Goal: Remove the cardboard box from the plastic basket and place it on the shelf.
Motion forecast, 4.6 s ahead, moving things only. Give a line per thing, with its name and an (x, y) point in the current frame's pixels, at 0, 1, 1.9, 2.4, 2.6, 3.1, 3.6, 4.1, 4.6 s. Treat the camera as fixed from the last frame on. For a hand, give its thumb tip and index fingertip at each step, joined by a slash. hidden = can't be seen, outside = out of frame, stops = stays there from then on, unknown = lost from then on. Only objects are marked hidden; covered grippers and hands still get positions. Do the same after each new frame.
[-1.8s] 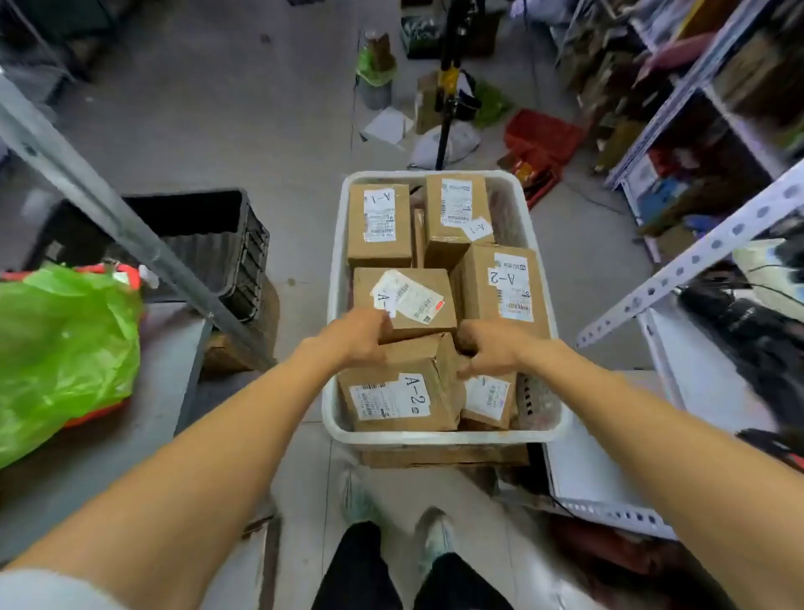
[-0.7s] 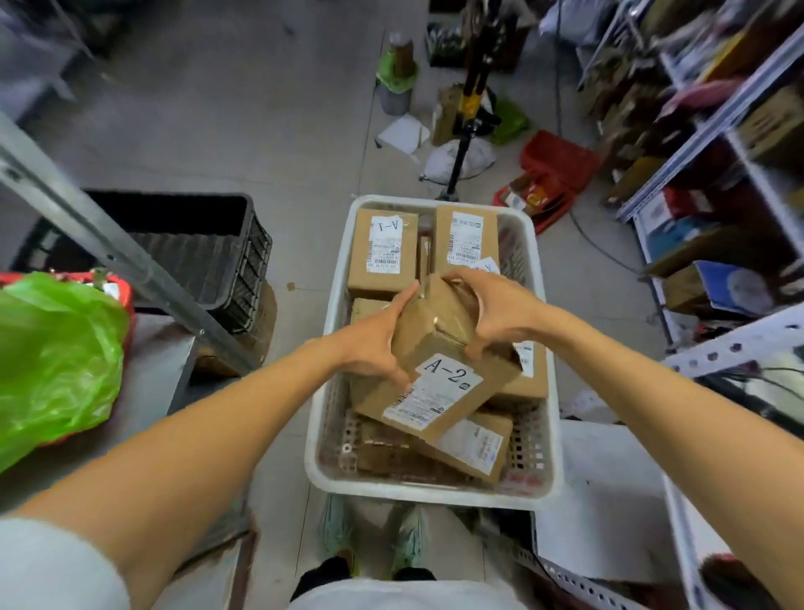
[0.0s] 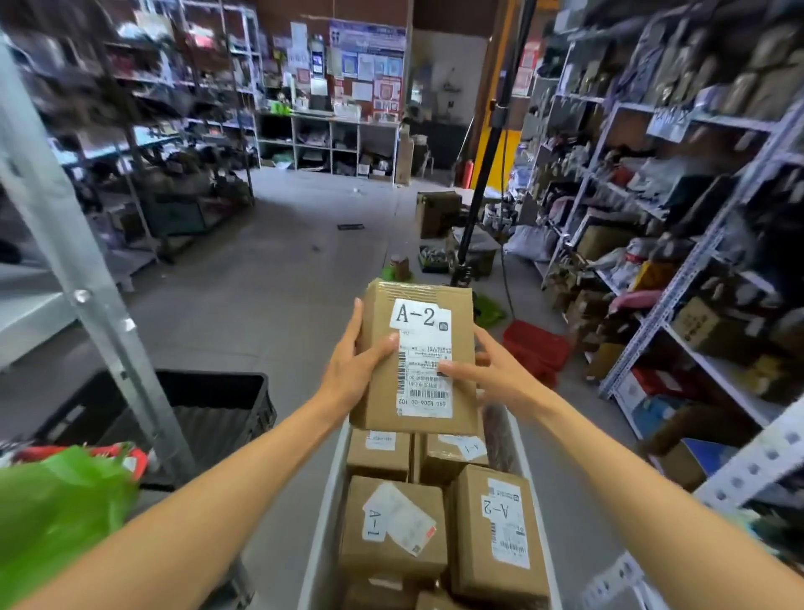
worn cardboard box labeled A-2: (416, 357) (414, 416) outside hidden hidden hidden hidden hidden hidden
left hand: (404, 336)/(362, 295) (422, 442)/(350, 338) outside unknown
right hand: (438, 368)/(451, 321) (423, 451)/(473, 357) outside unknown

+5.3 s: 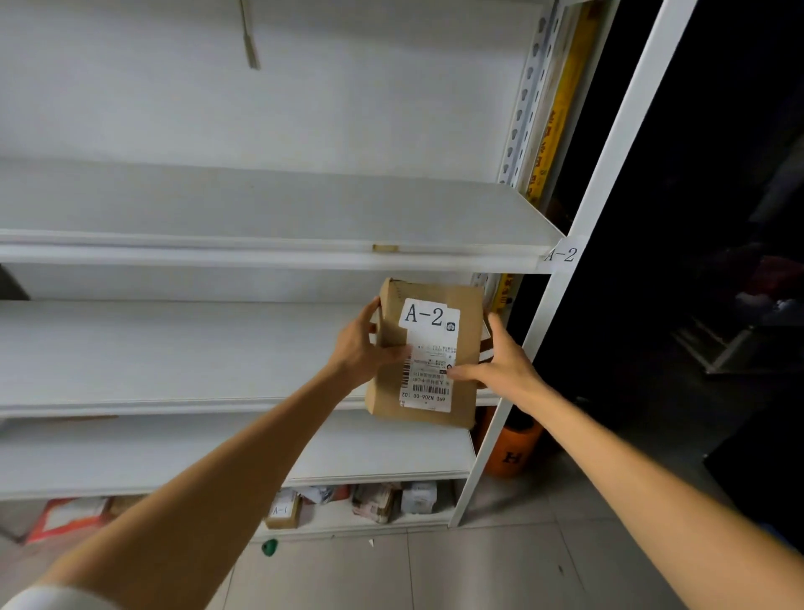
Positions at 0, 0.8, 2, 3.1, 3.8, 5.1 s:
worn cardboard box labeled A-2: (426, 353) (461, 321) (462, 326) hidden hidden hidden
left hand: (409, 352)/(384, 299) (440, 360)/(422, 321) (177, 404)/(189, 366) unknown
right hand: (449, 373)/(480, 309) (462, 354)/(484, 331) (272, 380)/(267, 351) unknown

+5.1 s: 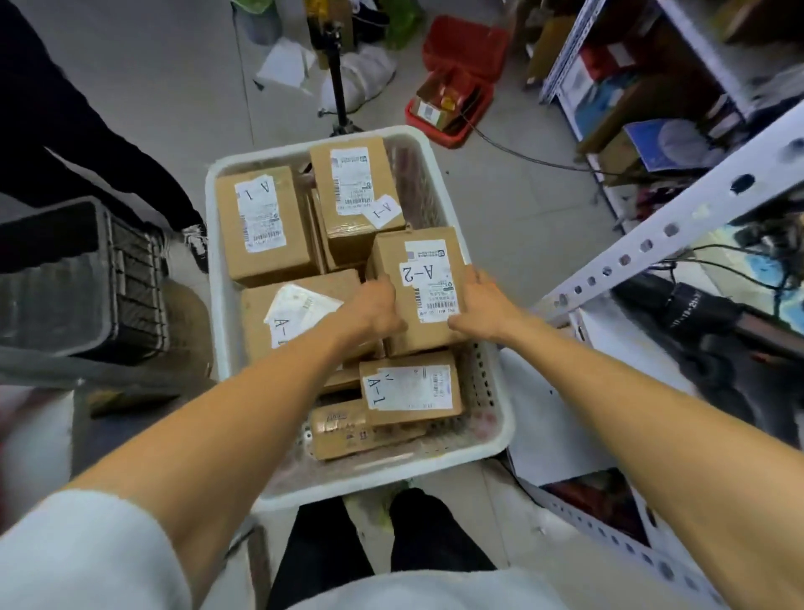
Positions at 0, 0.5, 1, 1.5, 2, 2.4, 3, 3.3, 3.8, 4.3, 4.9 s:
cardboard box labeled A-2: (421, 287) (423, 290) (426, 247) (314, 278) (349, 320) (370, 305) (345, 315) (340, 320) (345, 350) (430, 479) outside
left hand: (406, 324)/(390, 286) (422, 321)/(391, 292) (411, 261)/(387, 224) (329, 337)/(235, 257) (302, 337)/(328, 270) (298, 318)/(281, 316) (327, 343)/(274, 283) (324, 354)/(275, 293) (306, 428)/(265, 301) outside/(353, 442) outside
right hand: (443, 319)/(455, 271) (425, 299)/(457, 285) (422, 220)/(450, 237) (320, 286)/(343, 276) (320, 269)/(327, 235) (348, 275)/(390, 263) (346, 344)/(364, 273) (340, 358)/(362, 273) (320, 424)/(384, 325) outside/(526, 524) outside

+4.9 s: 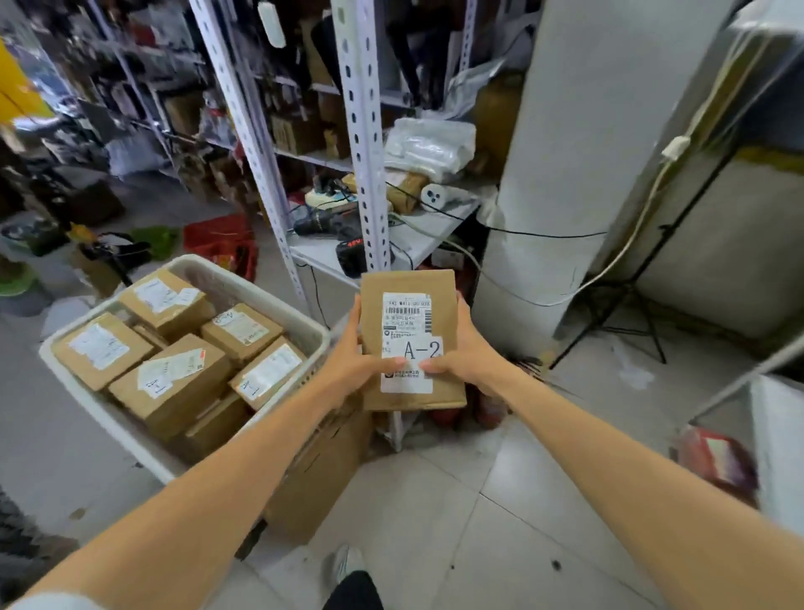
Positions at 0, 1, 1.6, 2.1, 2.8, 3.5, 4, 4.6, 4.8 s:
cardboard box labeled A-2: (412, 340) outside hidden outside hidden hidden hidden hidden hidden
left hand: (406, 367)/(364, 297) outside unknown
right hand: (419, 372)/(453, 295) outside unknown

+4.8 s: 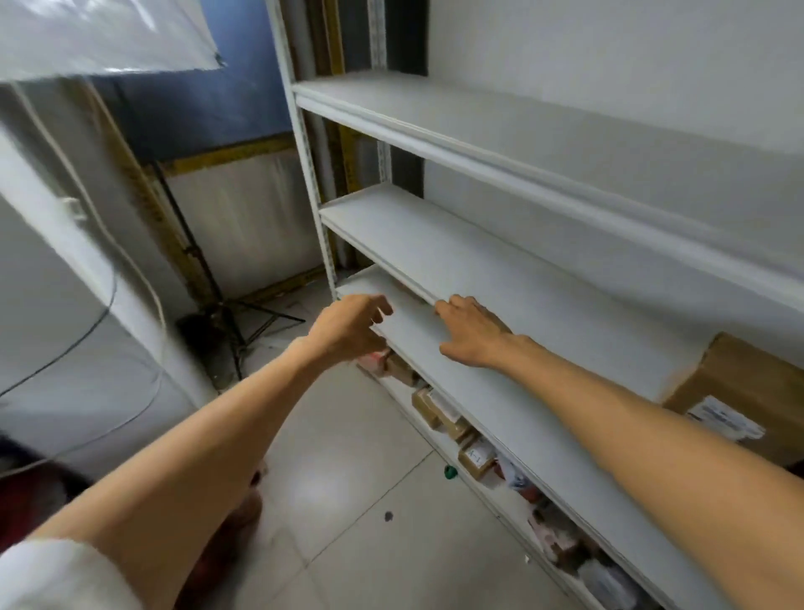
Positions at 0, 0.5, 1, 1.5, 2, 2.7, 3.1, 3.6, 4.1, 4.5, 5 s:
left hand: (385, 341)/(390, 310) (40, 480)/(25, 453) outside unknown
right hand: (444, 338)/(441, 313) (92, 445)/(67, 410) outside unknown

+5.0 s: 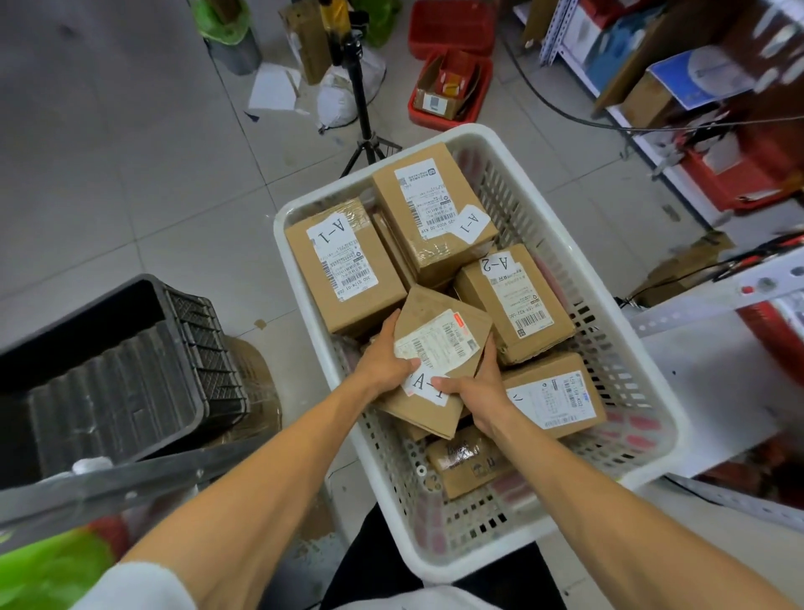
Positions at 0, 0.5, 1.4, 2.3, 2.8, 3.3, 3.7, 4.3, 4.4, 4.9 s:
cardboard box labeled A-1 with slanted red-marked sticker: (433, 360) (469, 284) (652, 370) outside hidden hidden hidden hidden hidden hidden
left hand: (418, 362)/(397, 311) (483, 332)/(404, 234) (708, 543)/(664, 298) unknown
right hand: (428, 390)/(477, 330) (504, 326)/(532, 214) (762, 585)/outside unknown

